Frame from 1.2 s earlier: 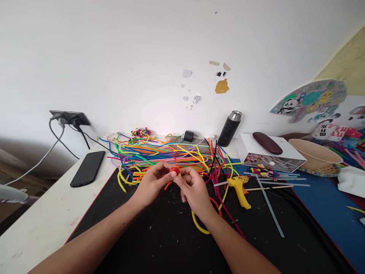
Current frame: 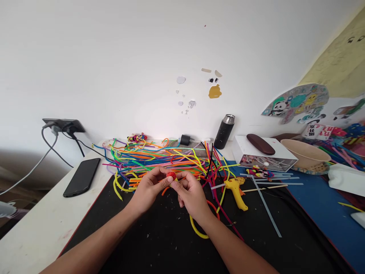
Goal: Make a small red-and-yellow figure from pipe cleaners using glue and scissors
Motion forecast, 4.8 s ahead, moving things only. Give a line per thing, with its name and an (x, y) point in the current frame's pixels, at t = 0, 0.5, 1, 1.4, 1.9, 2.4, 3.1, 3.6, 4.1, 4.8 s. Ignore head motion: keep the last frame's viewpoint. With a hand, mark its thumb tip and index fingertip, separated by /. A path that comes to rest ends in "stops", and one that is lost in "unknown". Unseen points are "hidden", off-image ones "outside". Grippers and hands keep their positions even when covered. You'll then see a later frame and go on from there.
red-and-yellow pipe cleaner figure: (171, 176) (171, 177) (172, 181) (171, 181) (170, 176) (171, 176) (168, 176) (168, 183) (169, 181) (170, 181)
left hand: (173, 177)/(170, 177) (173, 178)/(171, 177) (173, 178)/(171, 178) (173, 176)/(171, 178) (170, 171)/(168, 173) (171, 172)/(170, 172) (168, 169)/(167, 173) (171, 175)/(168, 180) (172, 175)/(169, 174) (171, 195)/(177, 174)
right hand: (172, 179)/(176, 181) (171, 180)/(176, 182) (171, 181)/(176, 183) (173, 179)/(175, 182) (175, 176)/(174, 182) (174, 178)/(175, 178) (170, 183)/(169, 186) (166, 189)/(165, 195) (168, 188)/(170, 173) (168, 190)/(168, 174)

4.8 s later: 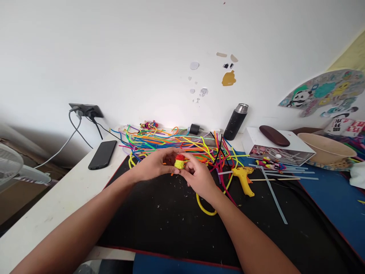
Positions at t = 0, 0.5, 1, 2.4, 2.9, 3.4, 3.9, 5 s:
left hand: (181, 172)/(186, 155) (183, 170)/(187, 156) (187, 171)/(186, 170) (186, 172)/(187, 171) (187, 171)/(185, 171) (186, 172)/(188, 172) (187, 172)/(186, 172) (185, 167)/(188, 169)

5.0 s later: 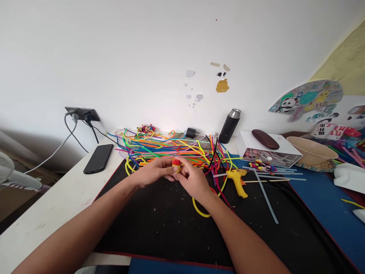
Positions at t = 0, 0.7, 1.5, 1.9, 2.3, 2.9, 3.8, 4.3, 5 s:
red-and-yellow pipe cleaner figure: (176, 165) (176, 165) (174, 168) (174, 167) (175, 166) (175, 166) (173, 172) stops
left hand: (181, 169)/(184, 172) (179, 169)/(182, 169) (174, 164)/(177, 166) (175, 165)/(177, 166) (176, 160)/(179, 165) (178, 166)/(179, 164) (174, 171)/(177, 173) stops
right hand: (176, 173)/(174, 159) (176, 173)/(174, 158) (174, 174)/(173, 159) (174, 174)/(173, 159) (175, 173)/(173, 158) (175, 174)/(173, 157) (178, 169)/(174, 167) (177, 169)/(173, 167) (177, 171)/(175, 170)

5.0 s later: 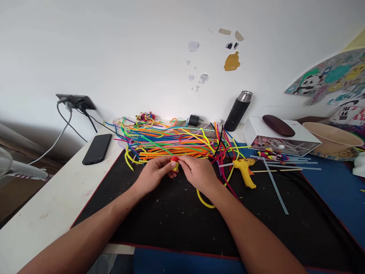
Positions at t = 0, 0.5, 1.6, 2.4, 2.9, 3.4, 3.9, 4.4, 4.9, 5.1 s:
left hand: (179, 162)/(180, 163) (179, 162)/(181, 163) (176, 160)/(174, 157) (172, 157)/(171, 156) (169, 159)/(170, 158) (170, 161)/(172, 155) (169, 161)/(171, 157) (170, 156)/(171, 150) (177, 164)/(172, 155) (174, 163)/(170, 155)
right hand: (180, 161)/(178, 160) (180, 161)/(176, 160) (170, 172)/(172, 152) (173, 167)/(172, 152) (172, 168)/(171, 153) (172, 167)/(170, 153) (171, 169)/(170, 153) (173, 166)/(174, 151) stops

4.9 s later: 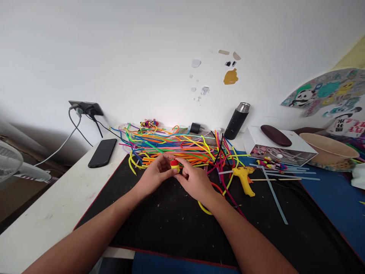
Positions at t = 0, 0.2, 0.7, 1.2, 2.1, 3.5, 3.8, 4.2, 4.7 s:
right hand: (176, 174)/(175, 158) (174, 173)/(175, 158) (176, 171)/(175, 159) (179, 167)/(177, 164) (178, 168)/(177, 166) (181, 165)/(178, 162) (180, 166)/(178, 160) (181, 165)/(178, 163) (181, 168)/(180, 165)

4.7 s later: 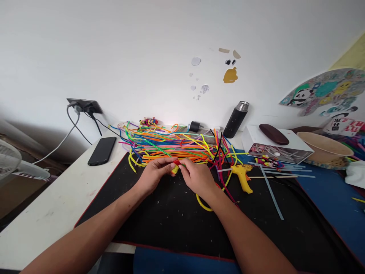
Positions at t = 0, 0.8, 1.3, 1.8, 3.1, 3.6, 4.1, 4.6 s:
left hand: (176, 165)/(178, 160) (174, 162)/(169, 157) (174, 162)/(172, 158) (175, 163)/(173, 159) (173, 163)/(175, 161) stops
right hand: (181, 166)/(180, 163) (176, 165)/(174, 163) (177, 163)/(173, 164) (176, 164)/(173, 164) (175, 163)/(177, 170) (174, 166)/(176, 171) (172, 168)/(175, 172) (170, 173)/(177, 173)

